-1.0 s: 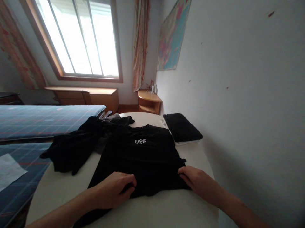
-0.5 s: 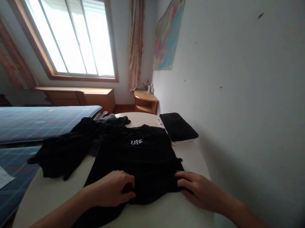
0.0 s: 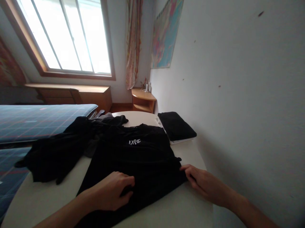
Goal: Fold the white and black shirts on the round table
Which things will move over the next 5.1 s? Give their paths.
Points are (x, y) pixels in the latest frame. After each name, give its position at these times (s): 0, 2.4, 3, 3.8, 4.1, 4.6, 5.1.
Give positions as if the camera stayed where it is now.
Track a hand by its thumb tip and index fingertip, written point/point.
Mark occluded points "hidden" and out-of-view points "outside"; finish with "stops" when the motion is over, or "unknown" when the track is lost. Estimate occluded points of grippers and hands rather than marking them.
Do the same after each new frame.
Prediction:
black T-shirt with white LIFE lettering: (133, 163) (135, 169) (138, 164) stops
left hand: (128, 193)/(130, 192) (141, 221)/(154, 214) (140, 141)/(141, 134) stops
right hand: (189, 177)/(185, 180) (172, 191)/(164, 184) (158, 137)/(157, 136) (154, 125)/(154, 127) (155, 125)/(155, 126) (151, 127)/(152, 126) (151, 126)/(152, 126)

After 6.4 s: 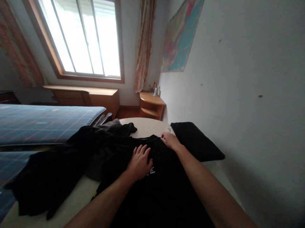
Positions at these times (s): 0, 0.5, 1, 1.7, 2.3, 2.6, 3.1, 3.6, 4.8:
black T-shirt with white LIFE lettering: (148, 187) (148, 186) (148, 187) (151, 189) (151, 189) (151, 189) (150, 189) (149, 189) (147, 196)
left hand: (151, 159)/(150, 149) (151, 159)/(150, 147) (150, 157)/(148, 146) (153, 160)/(157, 148) (155, 165)/(162, 157) (154, 161)/(161, 157) (156, 167)/(161, 157) (158, 170)/(160, 156) (127, 157)/(129, 149)
right hand: (161, 139)/(162, 139) (162, 135)/(162, 136) (165, 152)/(166, 148) (168, 169)/(164, 159) (176, 158)/(172, 159) (190, 161)/(187, 163) (193, 167)/(192, 168) (197, 172)/(195, 174) (170, 165)/(169, 160)

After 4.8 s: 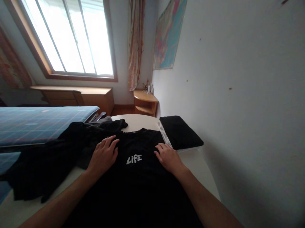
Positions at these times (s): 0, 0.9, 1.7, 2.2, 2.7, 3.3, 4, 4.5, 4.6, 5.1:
left hand: (117, 147)/(119, 140) (106, 130)/(106, 131) (107, 131)/(110, 124) (111, 132)/(113, 129) (136, 150)/(137, 144) (132, 167)/(135, 161) (136, 202)/(139, 197) (130, 219)/(134, 205) (129, 226)/(132, 212) outside
right hand: (156, 152)/(156, 149) (153, 151)/(152, 145) (131, 170)/(130, 162) unknown

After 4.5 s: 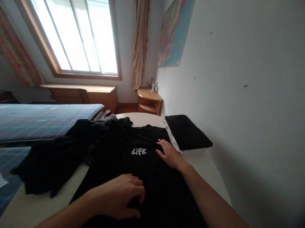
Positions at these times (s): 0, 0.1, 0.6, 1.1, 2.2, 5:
left hand: (136, 220)/(140, 206) (135, 227)/(138, 213) outside outside (102, 158)/(100, 159) (104, 140)/(107, 131)
right hand: (157, 150)/(156, 144) (157, 150)/(156, 143) (157, 151)/(156, 144) (160, 153)/(156, 146) (164, 144)/(160, 143) unknown

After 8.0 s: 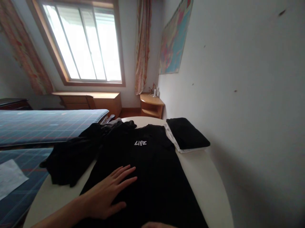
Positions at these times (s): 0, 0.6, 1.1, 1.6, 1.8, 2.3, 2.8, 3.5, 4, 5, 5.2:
black T-shirt with white LIFE lettering: (139, 169) (140, 166) (141, 164) (141, 163) (141, 163) (140, 162) (140, 163) (139, 162) (136, 162) (134, 164) (134, 164)
left hand: (122, 202)/(138, 180) (153, 160)/(154, 148) (156, 154)/(159, 144) (155, 151)/(158, 141) (155, 150)/(158, 141) (153, 144)/(155, 136) (157, 137)/(156, 134) (157, 130)/(156, 131) (153, 135)/(151, 133) (149, 148)/(154, 145) (151, 146)/(154, 146)

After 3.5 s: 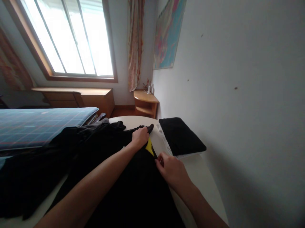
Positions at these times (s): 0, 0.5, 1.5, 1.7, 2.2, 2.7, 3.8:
black T-shirt with white LIFE lettering: (123, 174) (119, 175) (116, 179) (116, 178) (113, 180) (113, 182) (111, 183)
left hand: (147, 133)/(147, 133) (142, 138)/(141, 136) (137, 156)/(143, 152) (139, 153)/(143, 153) (136, 147)/(139, 148) (136, 149)/(140, 149) (137, 149)/(138, 149)
right hand: (157, 161)/(158, 162) (143, 182)/(153, 181) (149, 184)/(154, 183) (152, 182)/(155, 182) (142, 181)/(141, 182) (148, 200)/(140, 203) outside

